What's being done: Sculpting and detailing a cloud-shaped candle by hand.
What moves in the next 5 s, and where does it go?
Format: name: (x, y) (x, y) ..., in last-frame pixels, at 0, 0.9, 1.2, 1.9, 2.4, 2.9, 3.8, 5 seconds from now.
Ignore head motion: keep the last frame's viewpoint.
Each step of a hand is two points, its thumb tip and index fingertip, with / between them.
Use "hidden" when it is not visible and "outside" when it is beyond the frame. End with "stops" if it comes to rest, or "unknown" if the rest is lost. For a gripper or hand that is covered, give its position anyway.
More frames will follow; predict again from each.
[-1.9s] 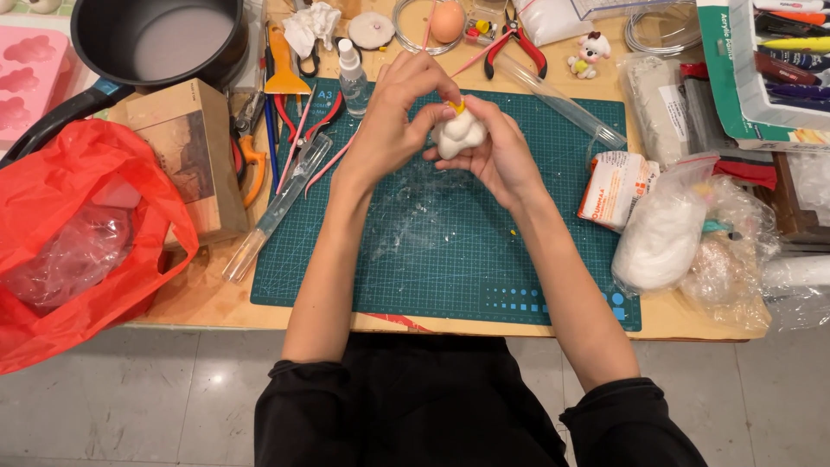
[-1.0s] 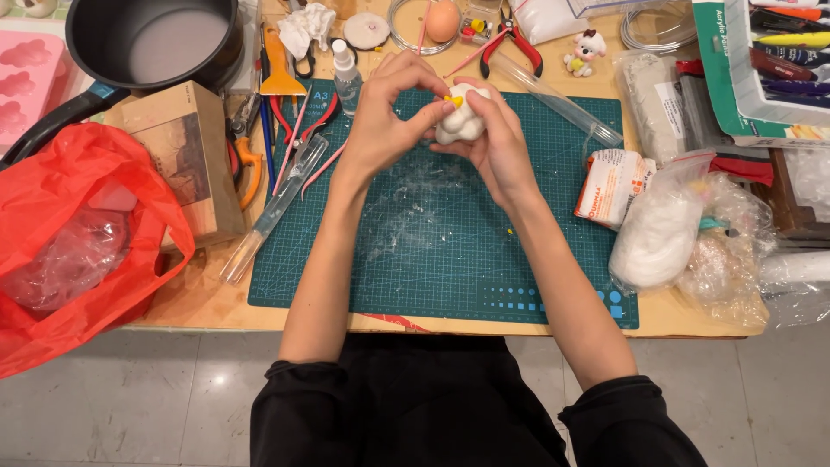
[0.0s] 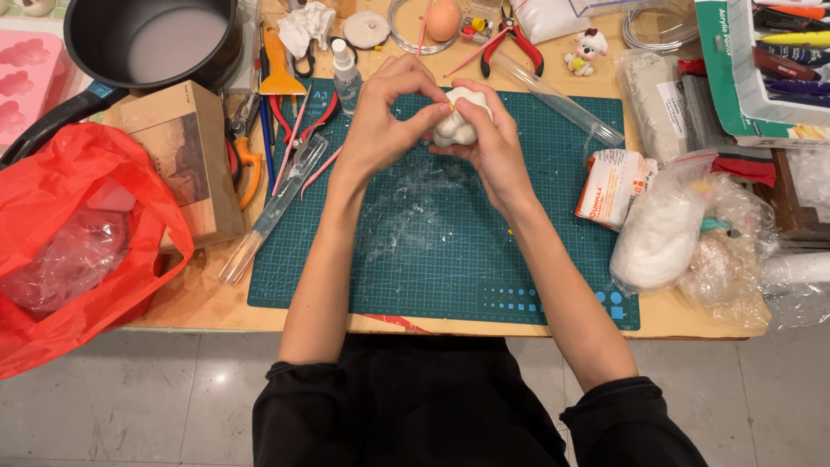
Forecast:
white cloud-shaped candle with yellow moon: (460, 118) (457, 120) (462, 109) (479, 111) (476, 112) (463, 118) (443, 132) (444, 137)
left hand: (446, 114)/(440, 103) (447, 108)/(445, 96) (441, 88)/(440, 78) (462, 101)/(458, 90) (460, 98)/(459, 89) (456, 110)/(459, 93) (445, 105)/(441, 105) (441, 119)/(436, 106)
right hand: (465, 101)/(452, 82) (470, 98)/(452, 87) (474, 96)/(468, 79) (478, 114)/(496, 87) (482, 111)/(503, 83) (487, 102)/(475, 81) (466, 100)/(431, 106) (461, 101)/(426, 109)

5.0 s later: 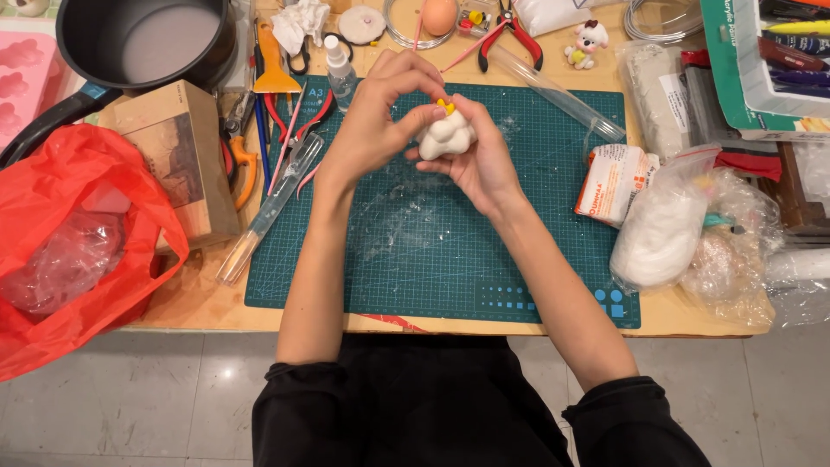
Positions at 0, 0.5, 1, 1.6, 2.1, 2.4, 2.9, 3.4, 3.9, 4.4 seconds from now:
white cloud-shaped candle with yellow moon: (446, 134) (446, 137) (446, 135) (448, 128) (455, 114) (464, 109) (459, 114) (465, 114) (501, 92) (497, 89)
curved pink sculpting tool: (310, 176) (310, 176) (310, 176) (310, 176) (310, 176) (310, 176) (310, 176) (310, 176) (336, 142) (379, 136)
left hand: (443, 115)/(438, 102) (443, 121)/(437, 109) (444, 117)/(437, 107) (437, 107)/(434, 95) (441, 97)/(440, 91) (447, 92)/(450, 87) (448, 92)/(450, 93) (452, 97)/(448, 98) (348, 145)/(331, 139) (396, 115)/(398, 104)
right hand: (464, 96)/(428, 105) (462, 99)/(428, 117) (463, 100)/(426, 115) (469, 96)/(437, 100) (472, 90)/(455, 80) (477, 90)/(471, 72) (482, 89)/(461, 75) (484, 88)/(458, 75) (540, 62)/(494, 65) (536, 64)/(495, 56)

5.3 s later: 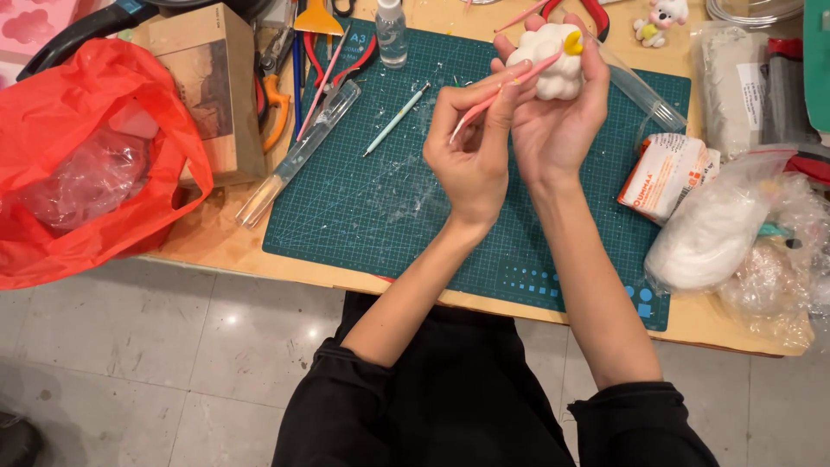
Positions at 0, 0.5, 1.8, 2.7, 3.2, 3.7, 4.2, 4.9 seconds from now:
curved pink sculpting tool: (503, 93) (508, 101) (519, 106) (514, 109) (530, 118) (531, 119) (527, 118) (537, 122)
left hand: (508, 92)/(504, 95) (525, 102)/(517, 99) (532, 105)/(524, 106) (524, 107)/(515, 113) (537, 116)/(525, 117) (542, 118)/(526, 119) (537, 117)/(521, 120) (545, 124)/(526, 130)

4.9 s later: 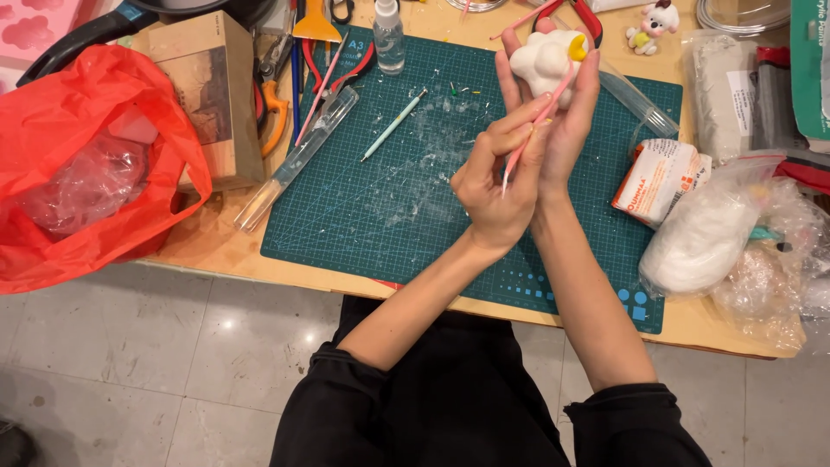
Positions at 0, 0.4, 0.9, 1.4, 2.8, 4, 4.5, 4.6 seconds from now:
white cloud-shaped candle with yellow moon: (549, 65) (556, 66) (547, 65) (547, 65) (549, 65) (546, 61) (532, 78) (530, 79)
curved pink sculpting tool: (536, 126) (504, 122) (540, 128) (534, 127) (524, 124) (538, 128) (427, 23) (433, 17)
left hand: (542, 128)/(524, 134) (512, 120)/(495, 122) (553, 129)/(530, 128) (548, 125)/(528, 130) (531, 126)/(512, 130) (549, 133)/(526, 135) (416, 17)/(418, 13) (437, 14)/(439, 11)
right hand: (604, 62)/(561, 25) (612, 54)/(567, 26) (604, 56)/(560, 26) (606, 56)/(561, 26) (606, 61)/(566, 26) (598, 66)/(589, 21) (585, 38)/(530, 34) (581, 43)/(523, 37)

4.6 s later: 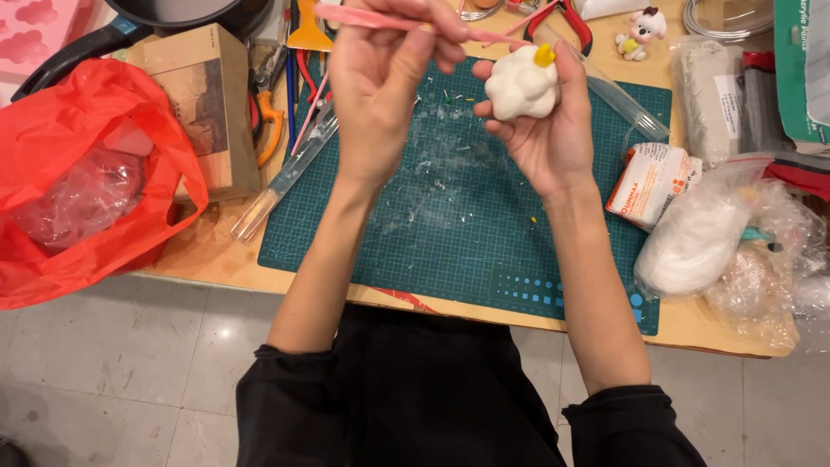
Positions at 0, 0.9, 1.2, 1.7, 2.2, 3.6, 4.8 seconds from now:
curved pink sculpting tool: (423, 27) (471, 98) (473, 106) (474, 101) (475, 103) (474, 106) (459, 100)
left hand: (427, 25)/(429, 22) (479, 98)/(488, 91) (480, 105)/(486, 99) (481, 100)/(488, 92) (482, 102)/(489, 95) (484, 101)/(486, 95) (467, 97)/(469, 94)
right hand: (571, 47)/(514, 42) (566, 45)/(516, 41) (569, 46)/(525, 37) (563, 45)/(519, 43) (561, 46)/(517, 45) (559, 47)/(519, 43) (561, 52)/(507, 65)

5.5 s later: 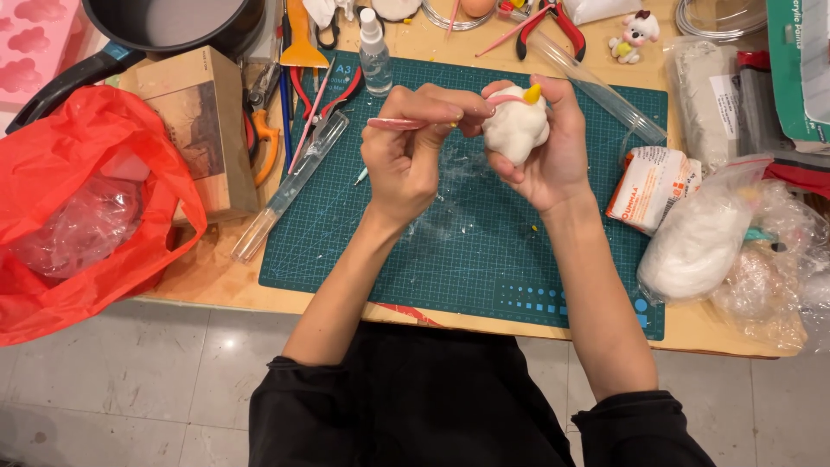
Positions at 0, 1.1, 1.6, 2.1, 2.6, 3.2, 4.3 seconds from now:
white cloud-shaped candle with yellow moon: (516, 122) (513, 119) (513, 107) (508, 101) (496, 99) stops
curved pink sculpting tool: (444, 117) (448, 128) (449, 121) (462, 134) (468, 146) (454, 141) (482, 156)
left hand: (449, 110)/(453, 111) (455, 124)/(457, 125) (454, 119)/(441, 119) (480, 133)/(460, 125) (499, 148)/(466, 137) (473, 142)/(449, 132) (502, 148)/(478, 150)
right hand: (546, 73)/(489, 93) (541, 75)/(489, 96) (548, 76)/(496, 73) (544, 72)/(504, 62) (537, 74)/(500, 61) (537, 76)/(500, 61) (547, 72)/(484, 61)

